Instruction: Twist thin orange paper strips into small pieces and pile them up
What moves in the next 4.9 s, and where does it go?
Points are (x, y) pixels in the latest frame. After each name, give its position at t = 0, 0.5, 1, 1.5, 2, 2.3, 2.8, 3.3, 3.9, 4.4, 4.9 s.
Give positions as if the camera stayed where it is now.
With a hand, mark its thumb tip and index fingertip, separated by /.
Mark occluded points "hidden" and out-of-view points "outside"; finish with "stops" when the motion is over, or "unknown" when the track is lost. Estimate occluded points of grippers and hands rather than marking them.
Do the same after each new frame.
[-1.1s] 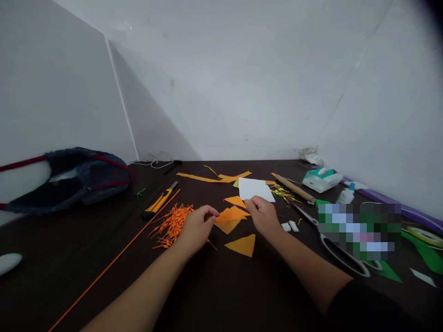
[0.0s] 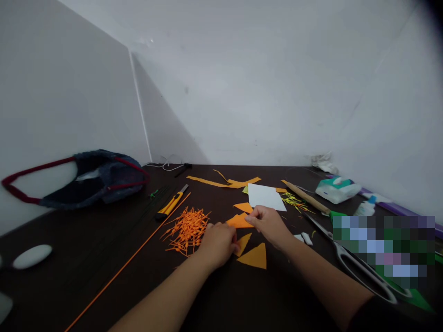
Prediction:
orange paper triangle: (243, 243) (233, 245) (224, 215) (220, 213) (229, 215) (231, 216) (234, 219) (235, 218) (232, 217) (228, 215) (228, 216)
left hand: (238, 249)/(236, 244) (234, 236)/(229, 231) (224, 219)/(223, 222) (225, 213)/(223, 219) (232, 215)/(229, 222) (235, 216)/(232, 221) (242, 223)/(237, 216) (242, 225)/(238, 217) (240, 226)/(236, 219) (238, 224)/(233, 222) (238, 223)/(235, 217)
right hand: (247, 217)/(253, 222) (247, 214)/(252, 221) (249, 212)/(249, 219) (244, 216)/(250, 229) (240, 226)/(238, 222) (241, 223)/(239, 223) (241, 224)/(243, 218) (246, 221)/(244, 219) (241, 227)/(243, 225) (238, 225)/(238, 224) (239, 226)/(237, 225)

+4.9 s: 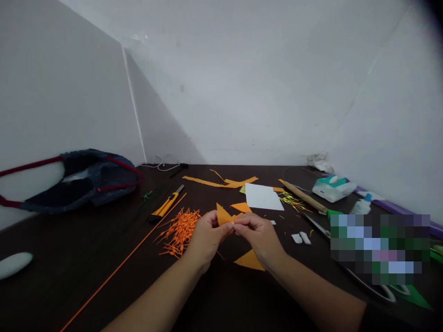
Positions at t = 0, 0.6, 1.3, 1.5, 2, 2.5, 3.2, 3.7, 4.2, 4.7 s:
orange paper triangle: (224, 217) (229, 222) (230, 222) (232, 223) (232, 224) (231, 222) (230, 222) (229, 222) (228, 220) (232, 223)
left hand: (235, 224)/(232, 217) (237, 227)/(239, 224) (236, 227)/(239, 226) (238, 229)/(242, 228) (239, 228)/(243, 228) (236, 223)/(242, 226) (238, 227)/(240, 228) (234, 221)/(235, 226) (236, 222)/(240, 224) (236, 234)/(243, 224)
right hand: (236, 227)/(234, 226) (238, 226)/(239, 226) (242, 225)/(237, 227) (243, 228)/(243, 230) (240, 230)/(241, 233) (242, 225)/(234, 223) (244, 228)/(241, 229) (242, 224)/(234, 217) (244, 225)/(236, 222) (243, 225)/(239, 226)

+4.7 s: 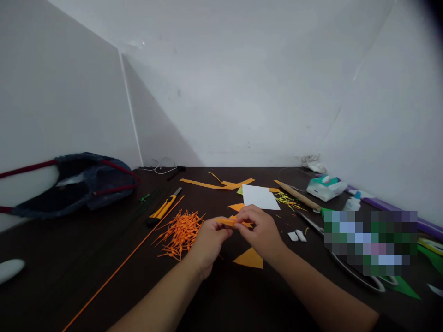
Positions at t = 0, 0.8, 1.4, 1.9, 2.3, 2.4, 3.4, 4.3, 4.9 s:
orange paper triangle: (229, 222) (233, 220) (232, 222) (232, 234) (233, 232) (232, 232) (226, 232) stops
left hand: (233, 232)/(240, 223) (237, 227)/(238, 225) (229, 217)/(235, 225) (233, 238)/(233, 238) (236, 234)/(237, 231) (234, 230)/(238, 234) (230, 236)/(228, 238) (230, 234)/(228, 235) (233, 230)/(230, 232)
right hand: (239, 223)/(236, 224) (240, 225)/(240, 224) (242, 226)/(237, 227) (238, 239)/(233, 241) (241, 232)/(239, 234) (240, 233)/(235, 237) (234, 232)/(232, 234) (234, 232)/(234, 231) (235, 230)/(231, 229)

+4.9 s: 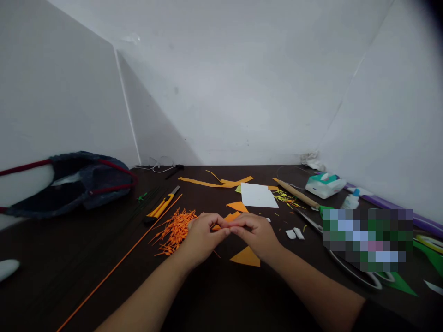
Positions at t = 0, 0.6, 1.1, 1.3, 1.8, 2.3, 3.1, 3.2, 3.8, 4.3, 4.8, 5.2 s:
left hand: (230, 228)/(228, 230) (226, 232)/(223, 234) (222, 232)/(222, 233) (229, 239)/(225, 232) (228, 232)/(225, 236) (220, 229)/(220, 231) (227, 229)/(225, 242) (228, 231)/(226, 240) (221, 230)/(223, 233) (227, 229)/(225, 232) (229, 229)/(230, 237) (231, 236)/(230, 248)
right hand: (232, 228)/(228, 228) (231, 230)/(228, 231) (230, 235)/(225, 224) (231, 230)/(227, 231) (231, 231)/(229, 232) (235, 223)/(235, 225) (232, 228)/(230, 232) (233, 226)/(233, 233) (231, 227)/(232, 232) (233, 222)/(236, 230) (230, 233)/(223, 217) (230, 229)/(232, 238)

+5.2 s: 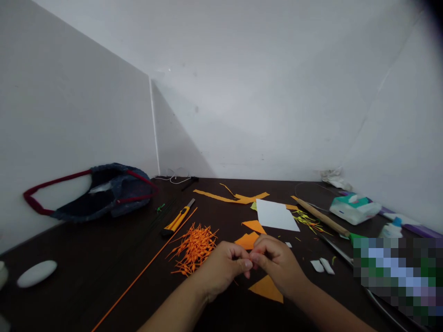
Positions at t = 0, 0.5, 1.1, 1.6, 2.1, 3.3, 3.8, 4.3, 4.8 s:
orange paper triangle: (250, 259) (254, 253) (256, 254) (261, 254) (265, 253) (261, 254) (265, 257) (258, 252) (262, 257)
left hand: (253, 263)/(252, 277) (255, 254)/(255, 267) (259, 254)/(261, 269) (262, 257)/(265, 270) (263, 259)/(268, 271) (259, 256)/(263, 267) (261, 261)/(265, 277) (257, 259)/(262, 271) (257, 263)/(259, 274)
right hand: (252, 254)/(255, 265) (261, 233)/(254, 242) (254, 242)/(263, 251) (258, 241)/(270, 254) (267, 234)/(265, 241) (265, 245)/(261, 247) (262, 239)/(277, 255) (261, 244)/(265, 249) (262, 239)/(274, 253)

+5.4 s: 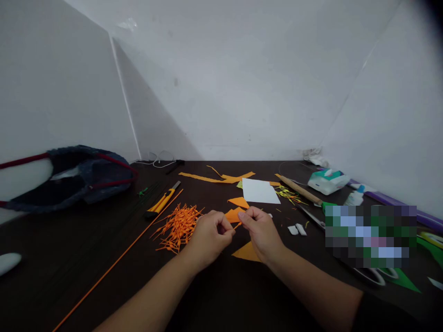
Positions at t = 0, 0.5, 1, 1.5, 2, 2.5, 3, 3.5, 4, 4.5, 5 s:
orange paper triangle: (237, 227) (237, 226) (238, 224) (237, 226) (237, 227) (239, 223) (237, 217) (237, 223) (230, 223) (206, 214) hidden
left hand: (231, 231)/(230, 236) (235, 237)/(234, 216) (237, 226)/(238, 238) (238, 232)/(232, 237) (243, 242)/(228, 233) (239, 223)/(239, 233) (237, 226)/(238, 234) (235, 228)/(232, 236) (224, 226)/(219, 230) (206, 211)/(206, 214) (234, 240)/(232, 236)
right hand: (240, 213)/(248, 224) (243, 210)/(250, 222) (242, 211)/(249, 223) (242, 211)/(247, 222) (243, 211)/(250, 223) (243, 211)/(248, 222) (245, 211)/(241, 211) (240, 214)/(243, 222) (237, 217)/(235, 220) (245, 225)/(241, 227) (251, 247)/(248, 248)

